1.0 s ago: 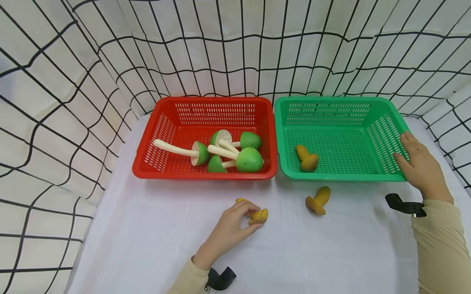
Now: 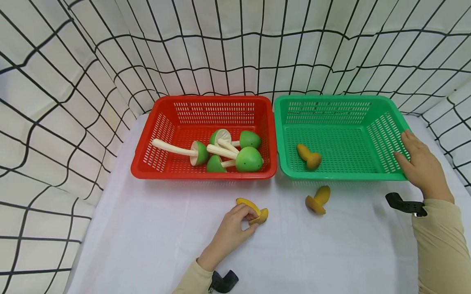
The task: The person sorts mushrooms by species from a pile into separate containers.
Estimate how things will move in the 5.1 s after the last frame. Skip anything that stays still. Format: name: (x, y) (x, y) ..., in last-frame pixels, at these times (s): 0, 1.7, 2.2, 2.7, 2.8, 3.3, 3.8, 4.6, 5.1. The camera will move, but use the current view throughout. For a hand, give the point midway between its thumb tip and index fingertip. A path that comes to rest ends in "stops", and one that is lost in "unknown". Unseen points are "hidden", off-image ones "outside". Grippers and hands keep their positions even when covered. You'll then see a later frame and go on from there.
yellow-brown toy mushroom: (255, 212) (271, 202) (284, 194) (295, 179) (296, 176) (302, 166) (306, 159) stops
left hand: (248, 222) (258, 210) (270, 201) (280, 187) (281, 184) (286, 173) (292, 163) stops

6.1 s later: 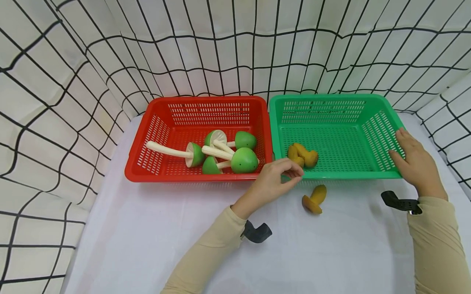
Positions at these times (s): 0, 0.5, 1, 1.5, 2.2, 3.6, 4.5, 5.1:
yellow-brown toy mushroom: (315, 199) (315, 199) (315, 199) (316, 200) (314, 199) (313, 199) (313, 201) (318, 209)
left hand: (292, 178) (300, 198) (301, 210) (303, 205) (303, 204) (300, 207) (301, 207) (303, 212)

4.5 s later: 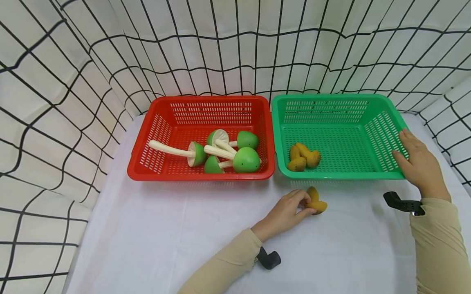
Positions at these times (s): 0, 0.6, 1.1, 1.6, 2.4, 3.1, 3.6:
yellow-brown toy mushroom: (315, 202) (320, 209) (321, 210) (322, 206) (330, 202) (312, 170) (307, 160)
left hand: (303, 207) (305, 213) (305, 214) (307, 211) (313, 208) (299, 180) (295, 166)

